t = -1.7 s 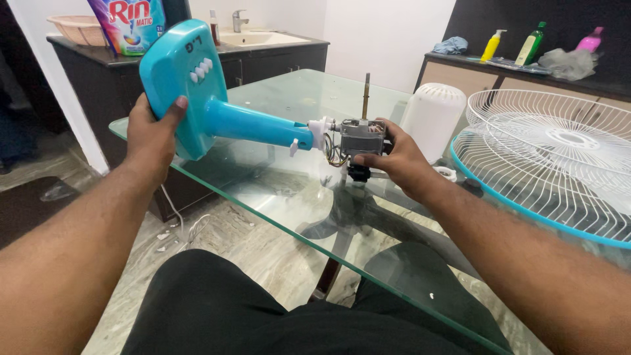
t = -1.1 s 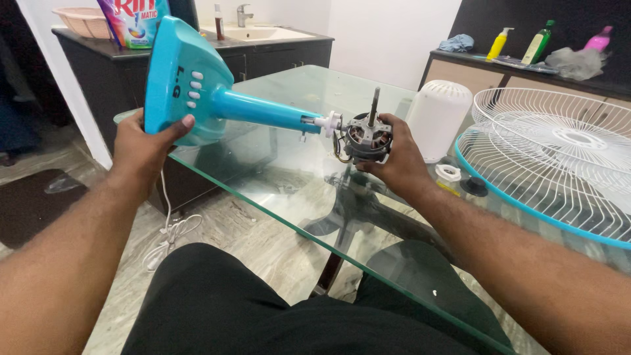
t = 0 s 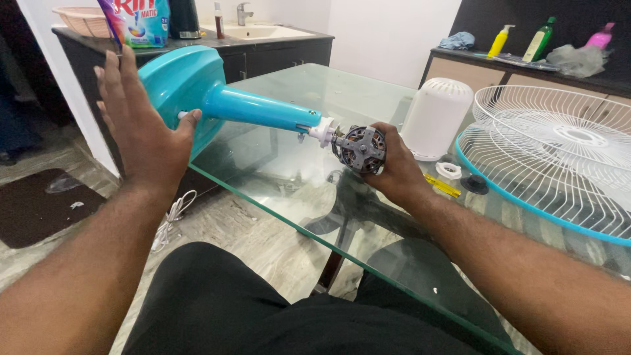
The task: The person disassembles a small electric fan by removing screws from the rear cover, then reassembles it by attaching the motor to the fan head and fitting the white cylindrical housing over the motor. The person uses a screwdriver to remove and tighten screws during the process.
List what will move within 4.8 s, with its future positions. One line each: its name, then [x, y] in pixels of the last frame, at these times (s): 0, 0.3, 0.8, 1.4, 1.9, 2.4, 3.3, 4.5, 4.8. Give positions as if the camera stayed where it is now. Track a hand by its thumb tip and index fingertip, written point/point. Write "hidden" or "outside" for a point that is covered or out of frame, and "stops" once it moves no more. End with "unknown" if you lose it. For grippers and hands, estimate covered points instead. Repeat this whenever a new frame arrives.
left hand: [201, 112]/[127, 50] [266, 139]/[271, 89] [290, 145]/[304, 106] [289, 152]/[302, 114] [278, 140]/[304, 116] [277, 134]/[299, 117] [274, 139]/[299, 127] [281, 132]/[305, 108] [282, 126]/[304, 107]
right hand: [359, 174]/[372, 130] [360, 175]/[374, 131] [356, 185]/[373, 128] [384, 125]/[363, 164] [383, 131]/[367, 168] [382, 132]/[362, 161] [382, 137]/[363, 156] [385, 135]/[364, 150] [387, 134]/[362, 148]

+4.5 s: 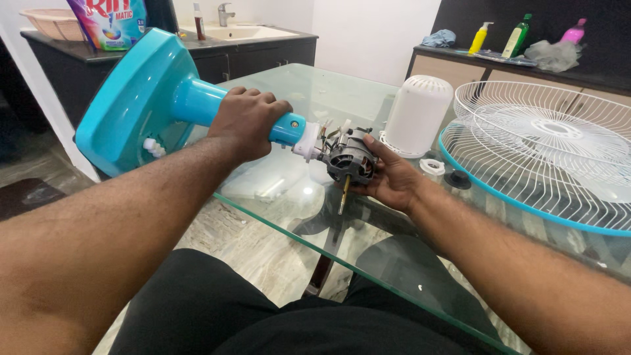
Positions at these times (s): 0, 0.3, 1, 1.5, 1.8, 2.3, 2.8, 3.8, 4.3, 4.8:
left hand: [264, 135]/[287, 111] [265, 129]/[287, 110] [294, 156]/[329, 116] [302, 162]/[335, 137] [300, 159]/[335, 135] [297, 160]/[332, 140] [297, 159]/[328, 147] [301, 174]/[322, 136] [300, 175]/[321, 135] [304, 176]/[318, 140]

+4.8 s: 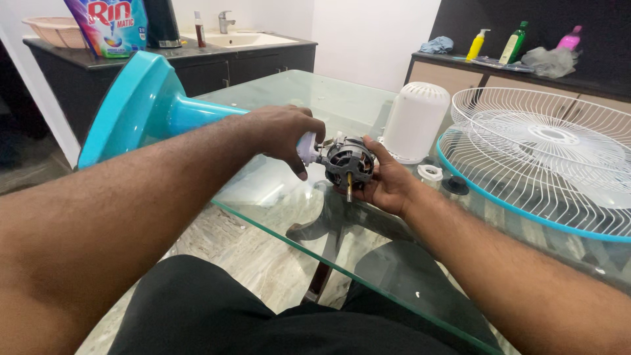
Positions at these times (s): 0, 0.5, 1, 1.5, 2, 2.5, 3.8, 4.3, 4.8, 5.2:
left hand: [303, 181]/[317, 145] [302, 179]/[320, 144] [302, 181]/[316, 151] [300, 180]/[311, 147] [301, 178]/[322, 146] [303, 179]/[318, 129] [283, 156]/[293, 122] [249, 134]/[271, 115] [247, 141]/[270, 132] [246, 144]/[268, 137]
right hand: [368, 136]/[342, 160] [369, 136]/[343, 162] [368, 137]/[344, 163] [367, 137]/[342, 163] [369, 136]/[343, 163] [368, 137]/[343, 159] [352, 133]/[331, 145] [357, 136]/[333, 153] [355, 139]/[332, 156] [353, 143]/[335, 154]

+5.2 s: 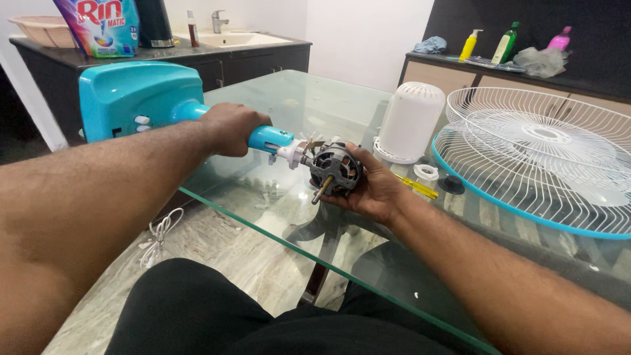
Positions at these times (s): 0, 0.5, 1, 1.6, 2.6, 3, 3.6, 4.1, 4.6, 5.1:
turquoise fan stand with attached motor: [221, 124] [212, 123] [211, 125] [221, 122] [214, 125] [212, 103] [218, 92] stops
left hand: [240, 147]/[263, 140] [229, 144]/[250, 139] [231, 143]/[253, 137] [230, 140]/[259, 133] [238, 146]/[257, 136] [245, 120]/[257, 104] [266, 142]/[266, 90] [251, 117]/[262, 89] [249, 110]/[259, 82] [249, 110]/[261, 83]
right hand: [348, 145]/[330, 156] [333, 138]/[318, 149] [331, 142]/[320, 156] [338, 138]/[324, 152] [337, 130]/[321, 146] [351, 114]/[328, 131] [363, 93]/[342, 105] [364, 88]/[343, 103] [362, 79]/[345, 95] [361, 75]/[345, 90]

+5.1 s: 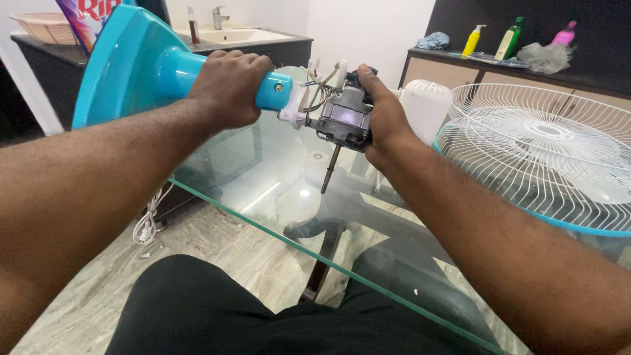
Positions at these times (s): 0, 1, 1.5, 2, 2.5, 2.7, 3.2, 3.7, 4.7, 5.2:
turquoise fan stand with attached motor: [220, 81] [219, 86] [226, 105] [234, 112] stops
left hand: [251, 103]/[263, 75] [253, 113]/[266, 86] [253, 134]/[276, 112] [261, 148]/[278, 121] [260, 149]/[277, 123] [260, 150]/[276, 124] [259, 150]/[274, 123] [253, 150]/[264, 115] [253, 162]/[252, 108] [252, 161]/[251, 108]
right hand: [366, 67]/[349, 83] [361, 70]/[347, 87] [360, 104]/[338, 120] [352, 122]/[328, 138] [343, 133]/[327, 158] [340, 138]/[327, 164] [341, 149]/[340, 169] [382, 140]/[379, 143] [409, 103]/[444, 80] [406, 106]/[444, 75]

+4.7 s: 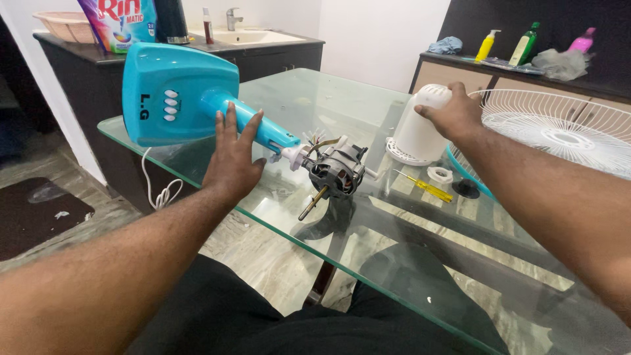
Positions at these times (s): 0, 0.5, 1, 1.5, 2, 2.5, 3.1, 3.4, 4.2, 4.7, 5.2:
white cylindrical motor housing: [426, 123] [425, 121] [398, 94] [408, 124] [407, 135] [406, 131] [397, 122] [390, 101] [397, 111] [412, 139] [404, 149]
left hand: [261, 165]/[261, 112] [260, 164]/[261, 112] [257, 166]/[258, 113] [257, 165]/[253, 110] [253, 164]/[250, 112] [306, 122]/[308, 103] [365, 144]/[368, 124] [354, 130]/[363, 111] [356, 106]/[360, 102] [268, 130]/[251, 132] [293, 139]/[287, 157]
right hand: [417, 110]/[452, 88] [414, 112]/[452, 83] [420, 75]/[434, 79] [451, 117]/[424, 123] [443, 132]/[426, 134] [435, 131]/[427, 125] [425, 132]/[432, 90] [448, 117]/[425, 110] [411, 123]/[388, 127] [430, 127]/[414, 141] [413, 138]/[416, 157]

